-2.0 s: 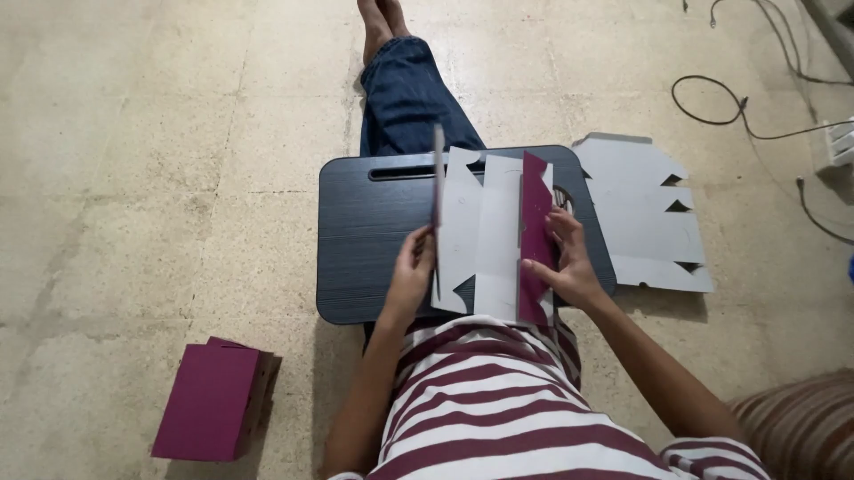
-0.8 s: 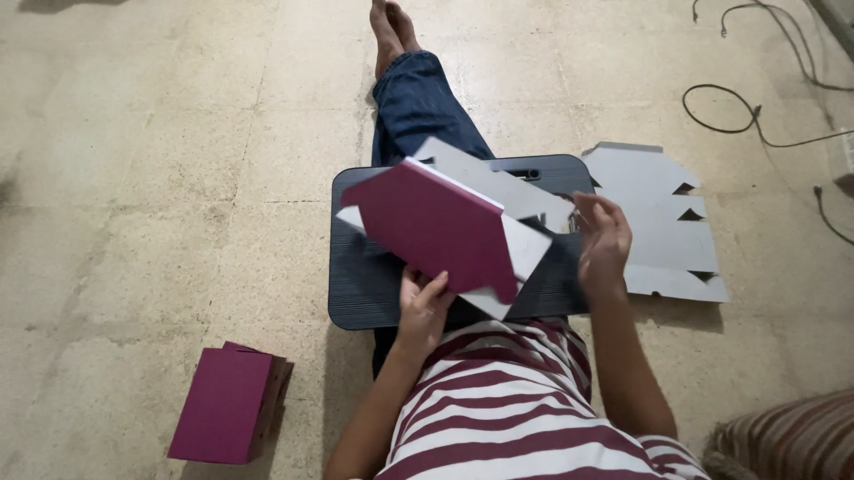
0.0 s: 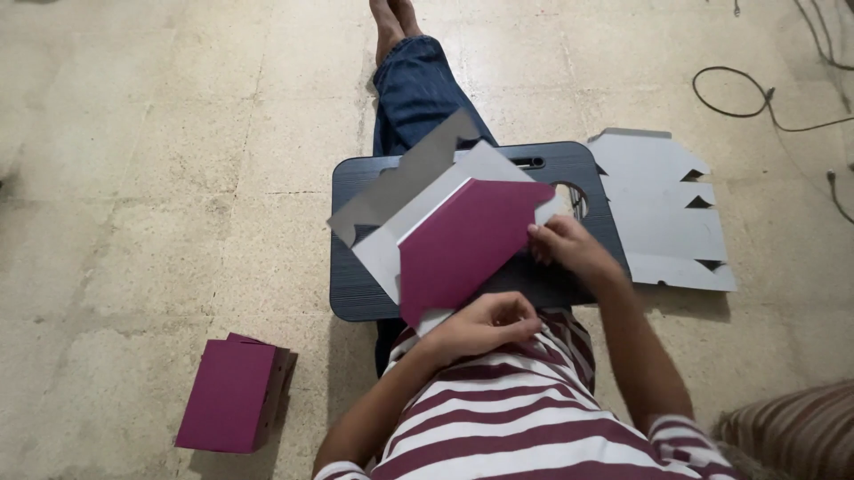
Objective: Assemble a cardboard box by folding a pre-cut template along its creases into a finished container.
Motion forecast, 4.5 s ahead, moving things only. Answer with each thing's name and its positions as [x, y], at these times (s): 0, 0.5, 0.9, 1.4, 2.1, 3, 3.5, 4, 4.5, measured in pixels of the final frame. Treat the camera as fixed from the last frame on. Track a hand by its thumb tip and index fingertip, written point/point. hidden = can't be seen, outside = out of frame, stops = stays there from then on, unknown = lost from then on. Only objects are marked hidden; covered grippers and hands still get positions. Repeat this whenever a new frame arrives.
left hand: [542, 333]/[541, 327] [505, 235]/[497, 207] [490, 222]/[477, 198] [488, 219]/[479, 196] [486, 220]/[478, 195] [483, 222]/[478, 196] [478, 224]/[475, 193] [394, 236]/[380, 222] [408, 265]/[402, 245]
right hand: [529, 226]/[531, 246] [510, 193]/[518, 196] [492, 273]/[495, 259] [497, 268]/[497, 264] [485, 183]/[486, 186] [493, 223]/[500, 228] [486, 217]/[490, 199] [460, 308]/[456, 263] [476, 284]/[471, 247]

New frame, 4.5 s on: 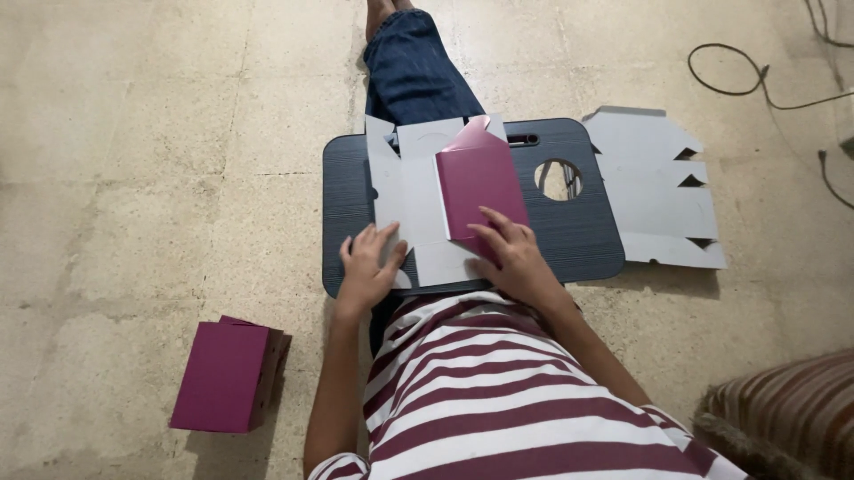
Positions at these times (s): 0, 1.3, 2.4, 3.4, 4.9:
magenta and white cardboard box template: [447, 203] [518, 199] [507, 219] [518, 193] [502, 187]
left hand: [406, 246]/[399, 226] [437, 285]/[419, 235] [406, 215]/[411, 213] [441, 231]/[450, 261] [431, 232]/[448, 267]
right hand: [473, 265]/[468, 227] [624, 220]/[653, 192] [423, 258]/[423, 244] [465, 220]/[459, 253] [467, 225]/[459, 266]

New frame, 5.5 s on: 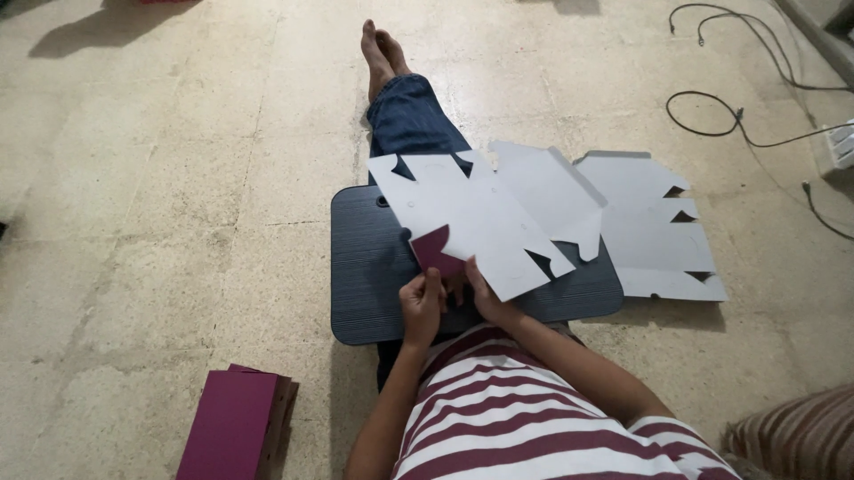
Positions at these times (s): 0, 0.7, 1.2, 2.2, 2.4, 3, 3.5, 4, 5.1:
magenta and white cardboard box template: [491, 219] [479, 208] [496, 214] [491, 205] [484, 213] [474, 203] [478, 208] stops
left hand: [433, 267]/[444, 300] [438, 271]/[442, 308] [454, 276]/[461, 293] [460, 270]/[476, 253] [461, 297]/[479, 264] [466, 264]/[476, 242] [465, 271]/[477, 251] [462, 272]/[471, 255] [467, 271]/[478, 250]
right hand: [467, 255]/[450, 286] [483, 254]/[469, 267] [474, 265]/[479, 280] [493, 283]/[486, 283] [478, 294]/[475, 288] [463, 301]/[458, 294] [462, 297]/[464, 288] [458, 299]/[463, 293] [485, 266]/[492, 263]

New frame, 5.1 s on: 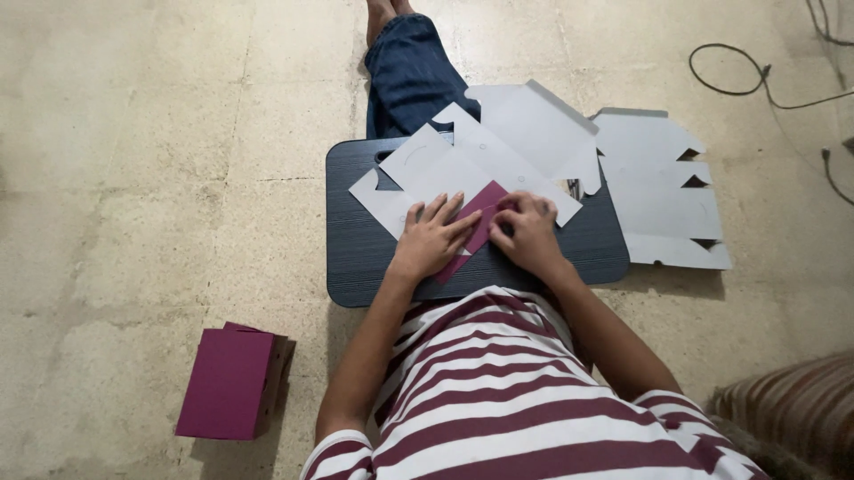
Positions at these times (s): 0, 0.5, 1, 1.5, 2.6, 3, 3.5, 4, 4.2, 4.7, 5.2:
magenta and white cardboard box template: [486, 167] [486, 165] [486, 166] [454, 210] [466, 205] [467, 205] [464, 203] [456, 205] [460, 202] [464, 208] [466, 208]
left hand: [469, 234]/[483, 213] [470, 234]/[483, 212] [470, 234]/[473, 204] [399, 264]/[408, 232] [466, 226]/[469, 206] [505, 195]/[478, 202] [487, 219]/[473, 202] [482, 219]/[472, 202] [484, 220]/[474, 201] [489, 225]/[481, 193] [485, 226]/[477, 193]
right hand: [489, 229]/[496, 226] [513, 208]/[519, 210] [534, 204]/[539, 204] [549, 266]/[534, 243] [510, 280]/[504, 246] [494, 226]/[500, 203] [492, 236]/[491, 226] [478, 257]/[482, 250] [477, 257]/[480, 251] [477, 262]/[480, 257] [480, 256]/[487, 252]

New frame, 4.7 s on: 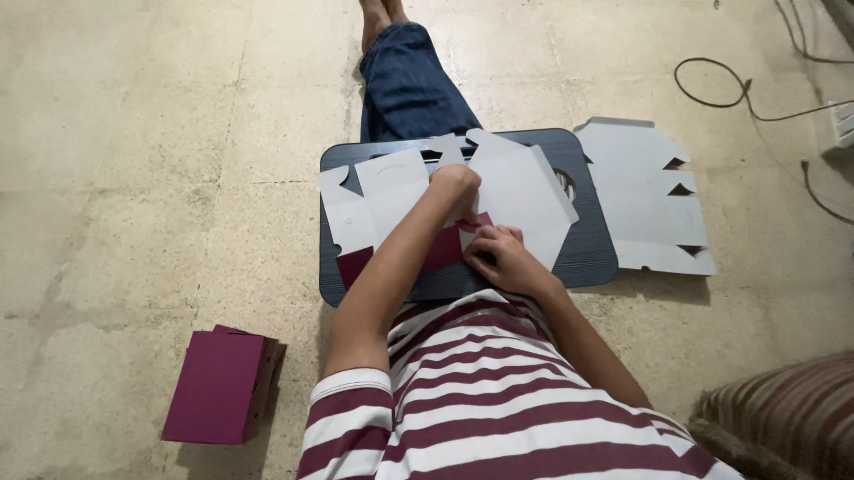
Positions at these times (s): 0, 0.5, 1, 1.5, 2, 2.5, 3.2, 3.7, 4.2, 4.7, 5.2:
magenta and white cardboard box template: [454, 211] [456, 210] [452, 210] [452, 206] [452, 204] [453, 205] [434, 209] stops
left hand: [479, 228]/[471, 197] [475, 228]/[467, 196] [475, 226]/[468, 201] [478, 224]/[465, 203] [476, 220]/[465, 200] [485, 203]/[464, 199] [475, 230]/[445, 207] [468, 235]/[445, 204] [477, 227]/[446, 203] [487, 218]/[450, 198] [487, 217]/[449, 196]
right hand: [466, 264]/[469, 259] [470, 258]/[477, 255] [486, 251]/[487, 246] [498, 241]/[503, 239] [507, 240]/[512, 240] [509, 247]/[504, 229] [509, 286]/[500, 255] [499, 230]/[512, 224] [485, 240]/[483, 230] [480, 252]/[481, 245] [478, 254]/[480, 248]

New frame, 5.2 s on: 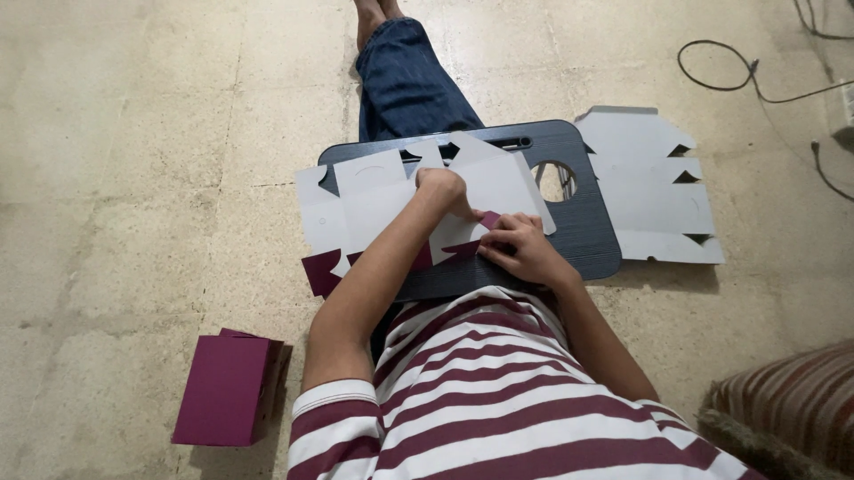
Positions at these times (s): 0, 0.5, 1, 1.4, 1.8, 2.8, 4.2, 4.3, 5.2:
magenta and white cardboard box template: [430, 209] [429, 208] [428, 208] [428, 207] [428, 207] [420, 200] [429, 183] stops
left hand: [488, 215]/[449, 194] [481, 232]/[448, 199] [480, 234]/[448, 199] [480, 231]/[449, 198] [480, 232]/[449, 201] [465, 235]/[439, 203] [439, 277]/[461, 228] [445, 278]/[461, 230] [456, 268]/[448, 245]
right hand: [479, 253]/[482, 247] [480, 255]/[480, 247] [480, 251]/[483, 247] [484, 245]/[488, 242] [515, 232]/[519, 230] [538, 235]/[542, 231] [469, 274]/[475, 261] [469, 274]/[474, 257] [456, 299]/[455, 291]

